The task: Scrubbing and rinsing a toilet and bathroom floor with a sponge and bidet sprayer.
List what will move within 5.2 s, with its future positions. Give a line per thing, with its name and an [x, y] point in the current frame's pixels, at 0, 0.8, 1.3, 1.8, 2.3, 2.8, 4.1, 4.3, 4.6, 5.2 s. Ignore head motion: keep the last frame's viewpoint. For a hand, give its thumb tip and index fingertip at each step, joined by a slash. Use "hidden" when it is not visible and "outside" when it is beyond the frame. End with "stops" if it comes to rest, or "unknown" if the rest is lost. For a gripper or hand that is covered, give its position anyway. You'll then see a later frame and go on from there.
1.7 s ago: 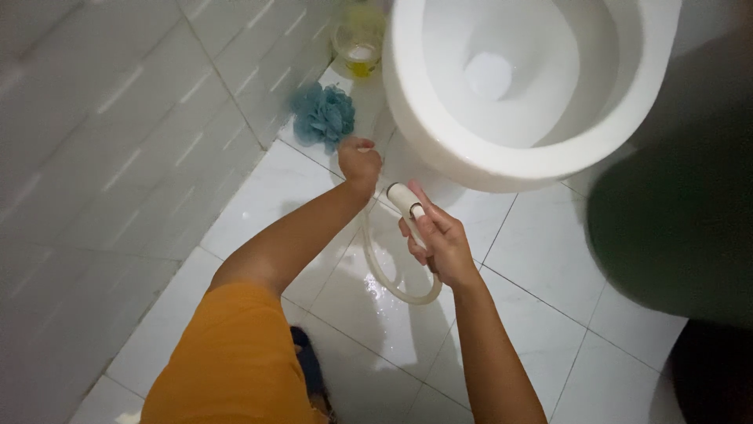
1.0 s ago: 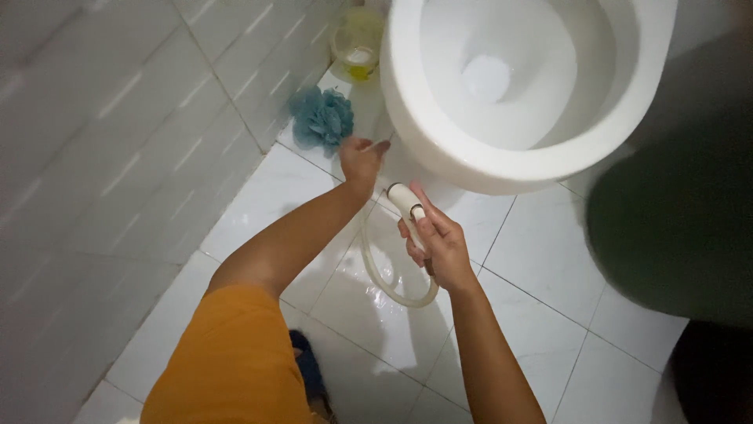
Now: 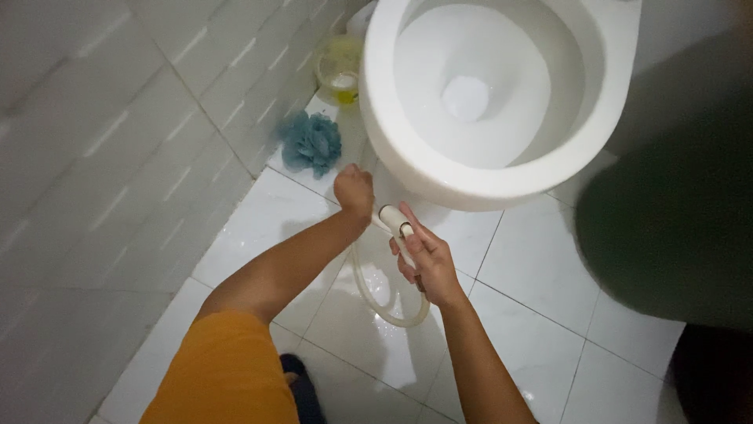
white bidet sprayer with hose: [399, 227] [365, 250] [443, 282] hidden hidden hidden hidden hidden hidden hidden
left hand: [364, 171]/[366, 178] [319, 127]/[316, 140] [421, 109]/[417, 117] [505, 119]/[460, 105] outside/[543, 115] unknown
right hand: [411, 230]/[402, 206] [369, 275]/[371, 225] [461, 316]/[454, 235] unknown

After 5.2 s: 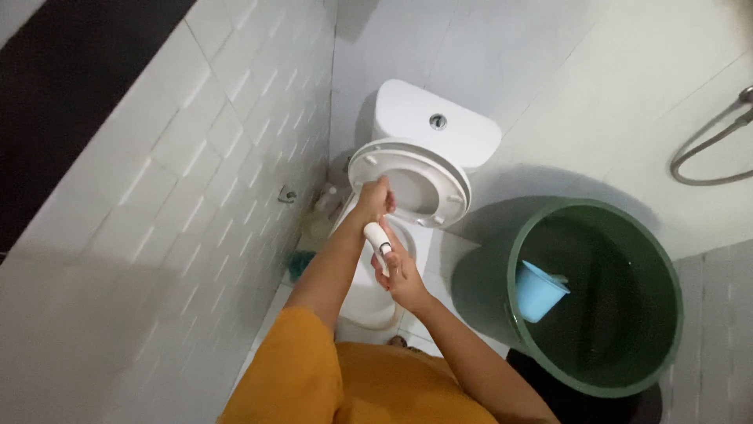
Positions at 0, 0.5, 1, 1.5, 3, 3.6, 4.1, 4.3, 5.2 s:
white bidet sprayer with hose: [380, 241] [401, 221] [376, 209] [324, 153] [281, 182] stops
left hand: [388, 179]/[391, 191] [403, 186]/[394, 181] [374, 184]/[372, 191] [288, 177]/[285, 174] [302, 182]/[312, 183] [426, 126]/[422, 129] [407, 135]/[408, 136] [405, 135]/[404, 128] [404, 144]/[403, 129]
right hand: [395, 251]/[384, 221] [413, 228]/[404, 204] [383, 211]/[382, 190] [319, 164]/[328, 154] [297, 188]/[309, 170] [441, 118]/[439, 114] [442, 129]/[432, 124] [442, 132]/[432, 122] [436, 136]/[430, 117]

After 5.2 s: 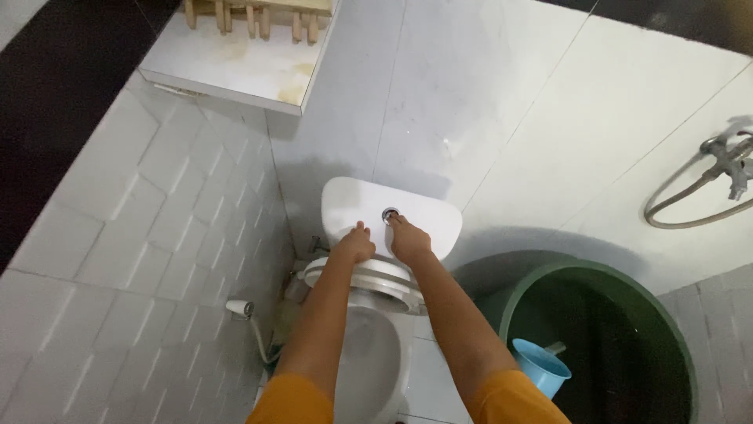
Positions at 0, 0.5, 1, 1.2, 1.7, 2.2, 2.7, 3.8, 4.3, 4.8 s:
left hand: [368, 244]/[366, 225] [368, 246]/[366, 227] [371, 244]/[366, 226] [372, 239]/[365, 224] [375, 226]/[364, 226] [340, 247]/[333, 244] [343, 248]/[344, 245] [366, 242]/[356, 241] [356, 259]/[347, 244] [366, 280]/[352, 257]
right hand: [399, 237]/[390, 216] [397, 233]/[389, 218] [401, 233]/[391, 215] [406, 229]/[390, 213] [404, 229]/[392, 208] [396, 232]/[385, 213] [399, 234]/[386, 209] [393, 231]/[382, 212] [405, 247]/[391, 235] [420, 300]/[418, 272]

